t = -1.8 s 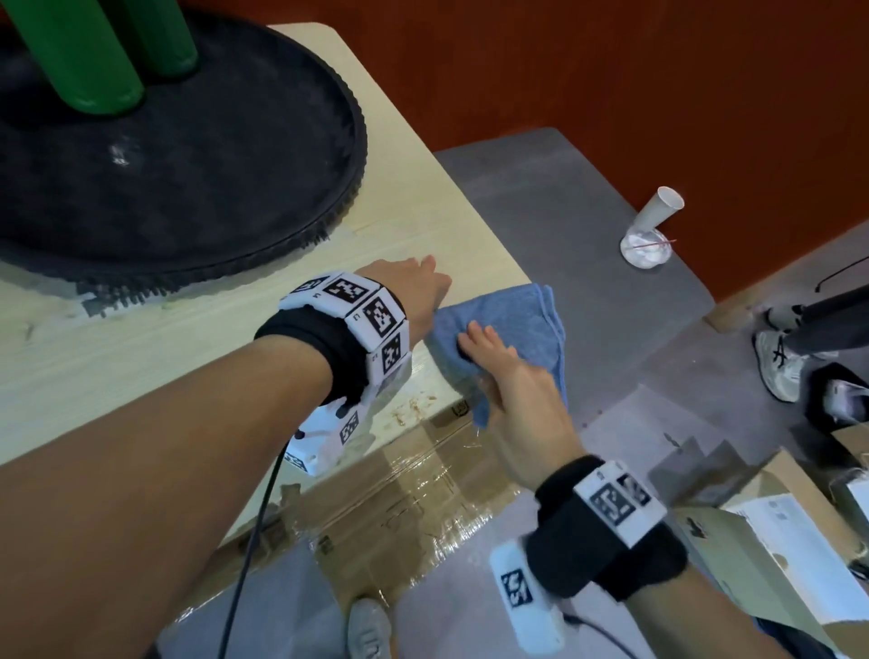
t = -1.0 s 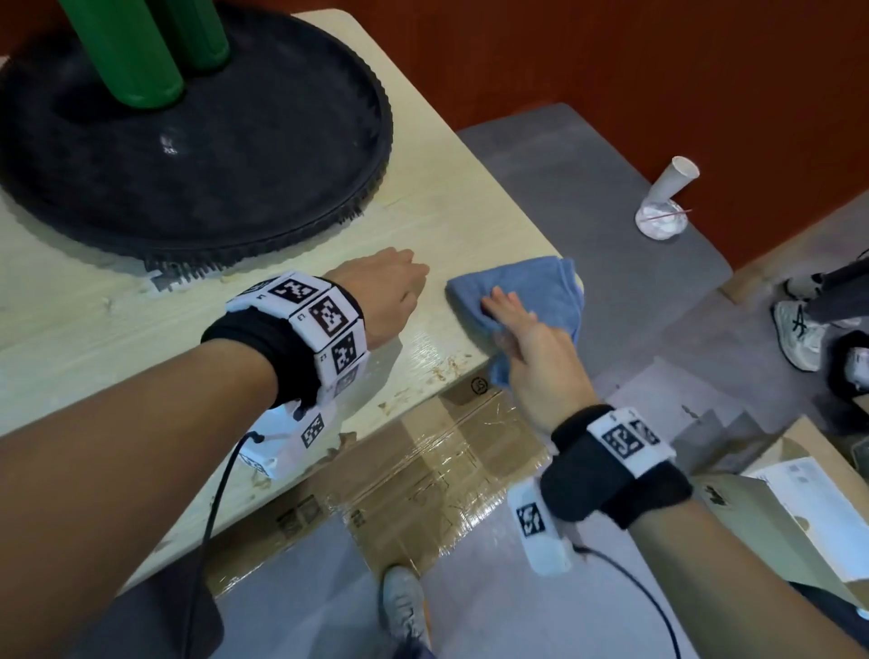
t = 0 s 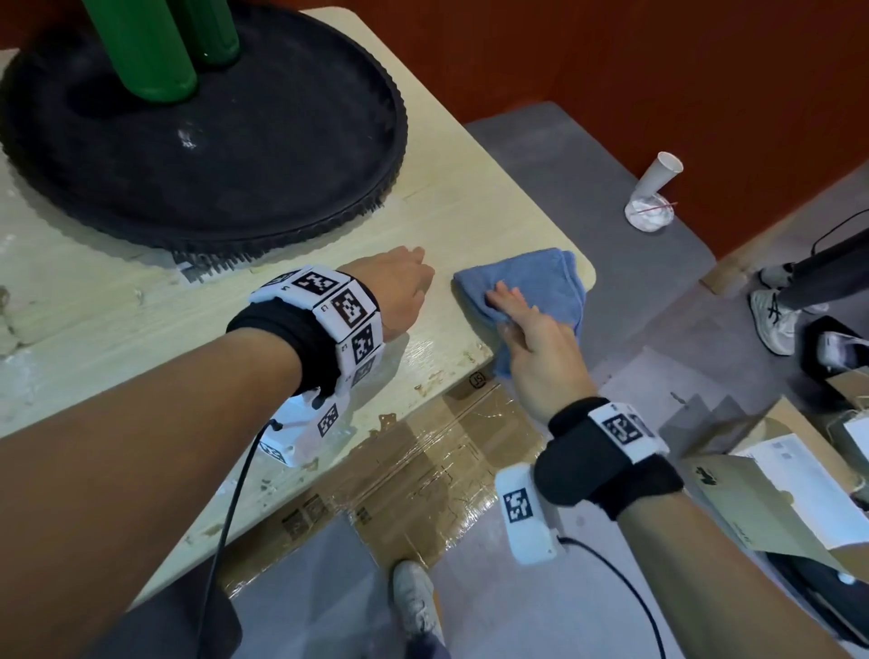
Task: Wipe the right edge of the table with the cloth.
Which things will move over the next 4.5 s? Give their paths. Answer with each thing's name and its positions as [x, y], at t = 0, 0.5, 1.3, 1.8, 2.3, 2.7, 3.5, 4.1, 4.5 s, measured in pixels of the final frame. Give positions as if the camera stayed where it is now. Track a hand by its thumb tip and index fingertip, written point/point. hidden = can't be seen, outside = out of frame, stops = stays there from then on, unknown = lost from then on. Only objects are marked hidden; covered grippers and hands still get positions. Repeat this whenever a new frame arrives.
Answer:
blue cloth: [531, 292] [495, 318] [512, 297] [483, 325] [492, 317] [468, 337] [472, 325] [549, 278] [577, 277]
left hand: [418, 282]/[420, 279] [413, 286]/[409, 296] [410, 295]/[412, 286] [397, 283]/[397, 274] [365, 294]/[374, 283] [345, 310]/[360, 307] [331, 315]/[346, 311] [395, 294]/[411, 264] [426, 271]/[437, 259]
right hand: [508, 323]/[487, 289] [476, 355]/[450, 324] [493, 324]/[468, 293] [457, 360]/[436, 322] [471, 348]/[448, 312] [445, 375]/[421, 336] [484, 379]/[448, 307] [536, 335]/[521, 274] [575, 331]/[554, 268]

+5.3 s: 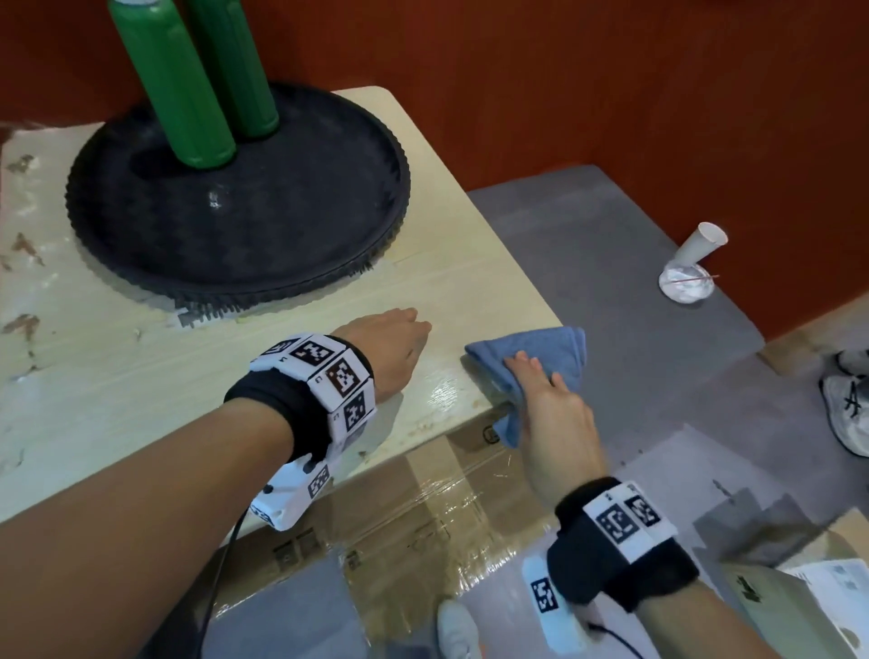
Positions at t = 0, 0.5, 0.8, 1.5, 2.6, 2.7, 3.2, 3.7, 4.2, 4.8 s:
blue cloth: [535, 361] [551, 318] [553, 358] [547, 359] [491, 257] [485, 243] [494, 259] [438, 171] [426, 146] [432, 158]
left hand: [407, 338]/[419, 328] [425, 323]/[425, 323] [418, 323]/[417, 321] [411, 326]/[421, 316] [446, 259]/[451, 239] [447, 254]/[452, 228] [436, 234]/[435, 227] [446, 198]/[439, 179] [424, 167]/[407, 132] [423, 174]/[410, 136]
right hand: [535, 416]/[511, 353] [570, 355]/[539, 310] [564, 418]/[525, 359] [564, 421]/[528, 354] [526, 288]/[495, 251] [525, 261]/[487, 232] [540, 299]/[491, 251] [473, 191]/[440, 167] [468, 161]/[425, 139] [472, 179]/[438, 165]

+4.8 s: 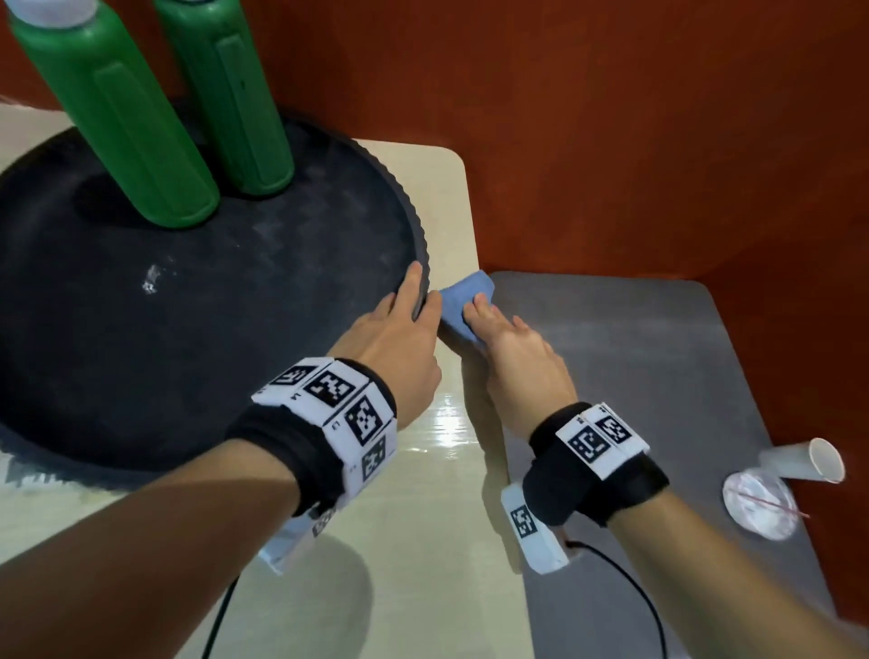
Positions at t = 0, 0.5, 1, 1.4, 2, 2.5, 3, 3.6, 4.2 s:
blue cloth: [466, 302] [460, 257] [456, 229] [450, 194] [480, 311] [495, 656] outside outside outside
left hand: [431, 344]/[439, 276] [425, 313]/[423, 246] [420, 288]/[418, 226] [430, 287]/[423, 225] [465, 358]/[475, 283] outside/[396, 573] outside/[299, 657] outside/[277, 608] outside
right hand: [508, 352]/[472, 312] [493, 289]/[470, 257] [493, 256]/[465, 227] [482, 223]/[462, 200] [488, 366]/[469, 313] outside/[506, 657] outside outside outside

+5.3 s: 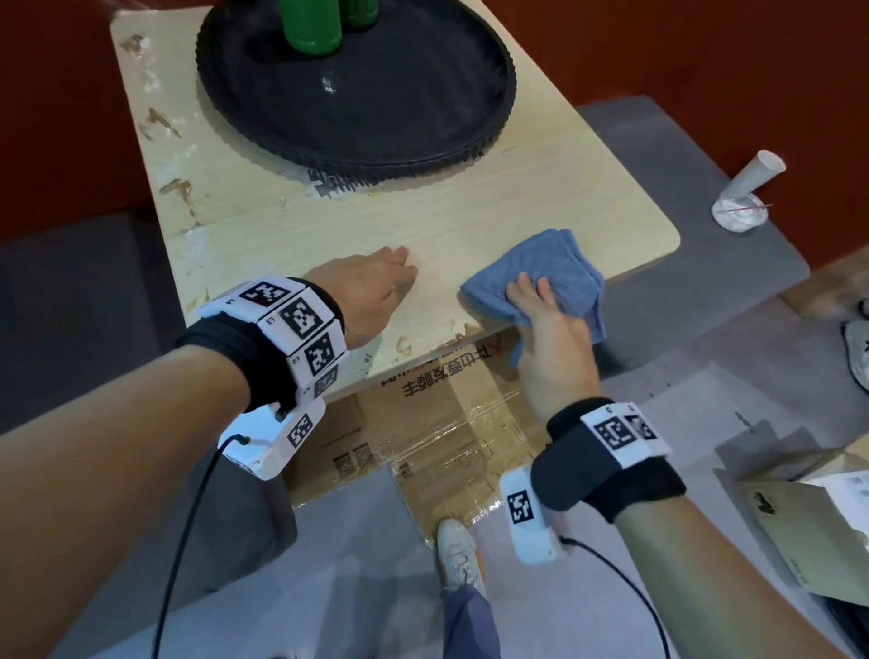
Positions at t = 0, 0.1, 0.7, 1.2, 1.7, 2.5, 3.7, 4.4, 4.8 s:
blue cloth: [543, 279] [517, 292] [526, 282] [473, 307] [469, 304] [455, 313] [443, 318] [550, 276] [510, 291]
left hand: [389, 279]/[414, 268] [385, 284]/[413, 273] [370, 266]/[378, 242] [368, 271]/[374, 247] [362, 274]/[373, 250] [357, 276]/[371, 250] [357, 276]/[371, 252] [458, 236]/[456, 226] [440, 232]/[440, 221]
right hand: [536, 334]/[513, 278] [513, 363]/[484, 293] [529, 341]/[498, 279] [471, 381]/[445, 297] [481, 373]/[446, 295] [448, 378]/[420, 302] [439, 385]/[415, 305] [547, 362]/[526, 287] [508, 367]/[481, 301]

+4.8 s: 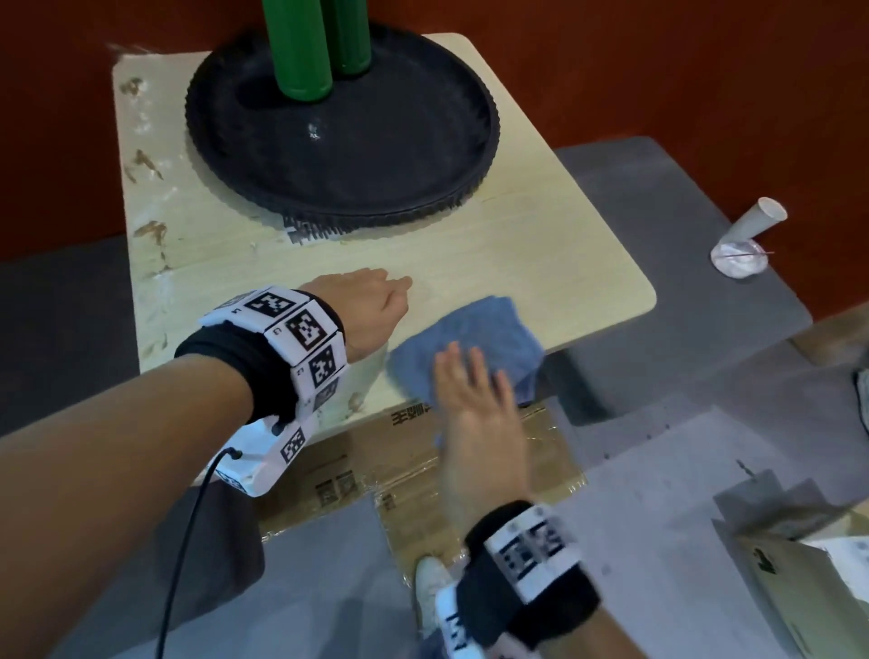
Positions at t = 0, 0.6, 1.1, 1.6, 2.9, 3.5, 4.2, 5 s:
blue cloth: [470, 349] [508, 339] [607, 295] [457, 356] [456, 356] [517, 336] [488, 345] [585, 312]
left hand: [400, 289]/[406, 273] [395, 280]/[399, 272] [408, 283]/[379, 305] [400, 280]/[383, 295] [401, 281]/[386, 278] [403, 280]/[375, 295] stops
right hand: [463, 428]/[440, 358] [500, 414]/[481, 337] [593, 340]/[586, 289] [409, 399]/[433, 350] [420, 369]/[434, 319] [489, 343]/[500, 298] [456, 363]/[461, 312] [565, 321]/[571, 282]

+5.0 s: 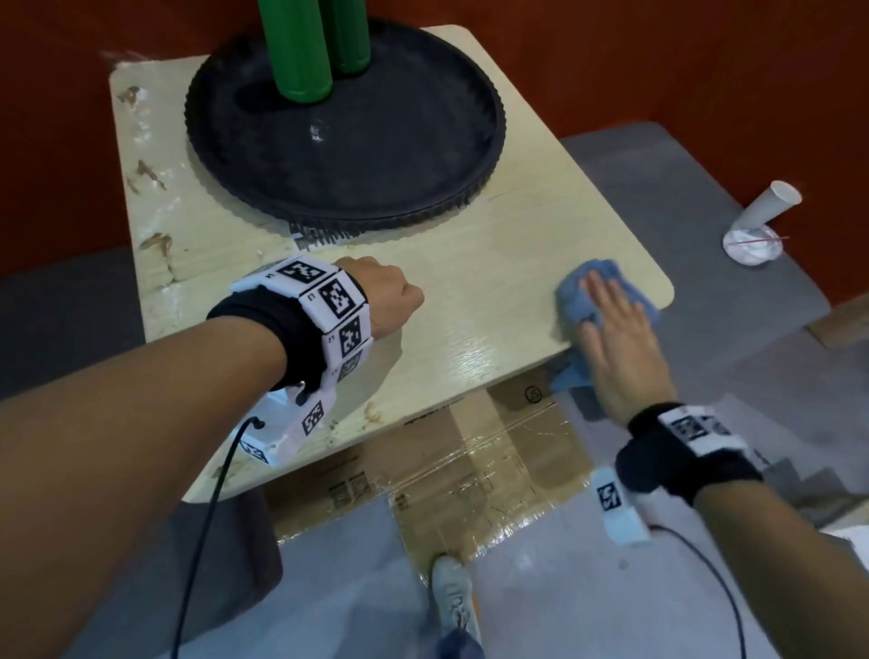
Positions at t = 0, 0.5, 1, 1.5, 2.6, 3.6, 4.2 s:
blue cloth: [602, 310] [509, 346] [470, 367] [382, 412] [375, 400] [353, 417] [249, 479]
left hand: [413, 284]/[382, 299] [410, 286]/[379, 307] [368, 344]/[374, 327] [297, 354]/[325, 319] [224, 359]/[272, 326] [173, 368]/[228, 334] [162, 366]/[219, 333]
right hand: [581, 320]/[586, 279] [483, 367]/[487, 314] [430, 375]/[450, 323] [351, 438]/[363, 375] [344, 417]/[361, 357] [327, 420]/[361, 376] [223, 499]/[245, 435]

